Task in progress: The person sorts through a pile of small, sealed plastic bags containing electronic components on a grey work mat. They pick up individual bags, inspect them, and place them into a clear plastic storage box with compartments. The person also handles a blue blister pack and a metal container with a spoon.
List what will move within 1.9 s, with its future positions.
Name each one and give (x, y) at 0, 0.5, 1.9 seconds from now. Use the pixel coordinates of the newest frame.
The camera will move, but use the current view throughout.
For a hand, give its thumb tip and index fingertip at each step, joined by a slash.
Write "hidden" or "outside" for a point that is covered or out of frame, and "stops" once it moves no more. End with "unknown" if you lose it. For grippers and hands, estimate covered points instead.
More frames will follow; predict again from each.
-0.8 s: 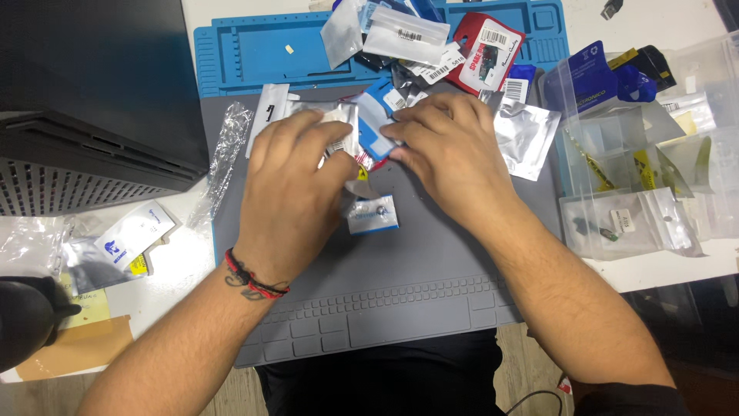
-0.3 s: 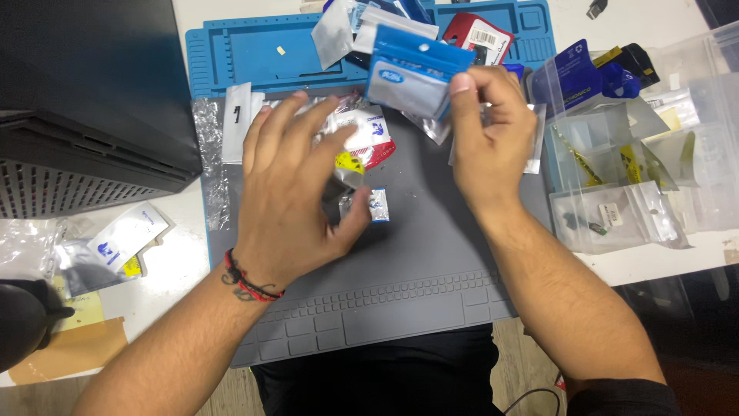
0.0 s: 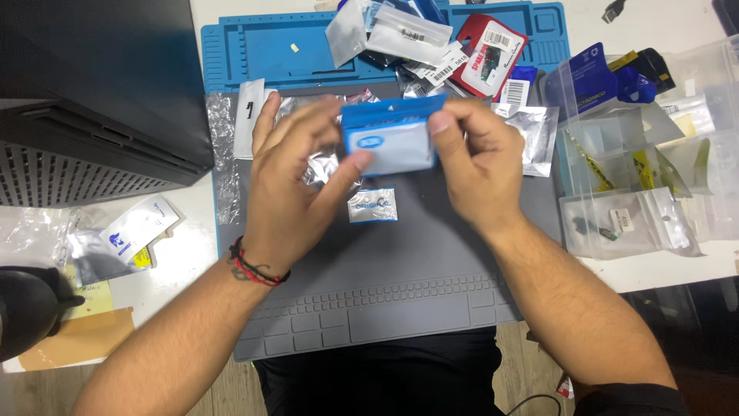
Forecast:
blue plastic packet with clear window and barcode: (393, 136) (383, 164) (474, 89)
left hand: (367, 157)/(343, 119) (342, 149)/(351, 151) (321, 171)/(363, 124)
right hand: (439, 115)/(436, 128) (402, 150)/(417, 116) (527, 94)/(540, 68)

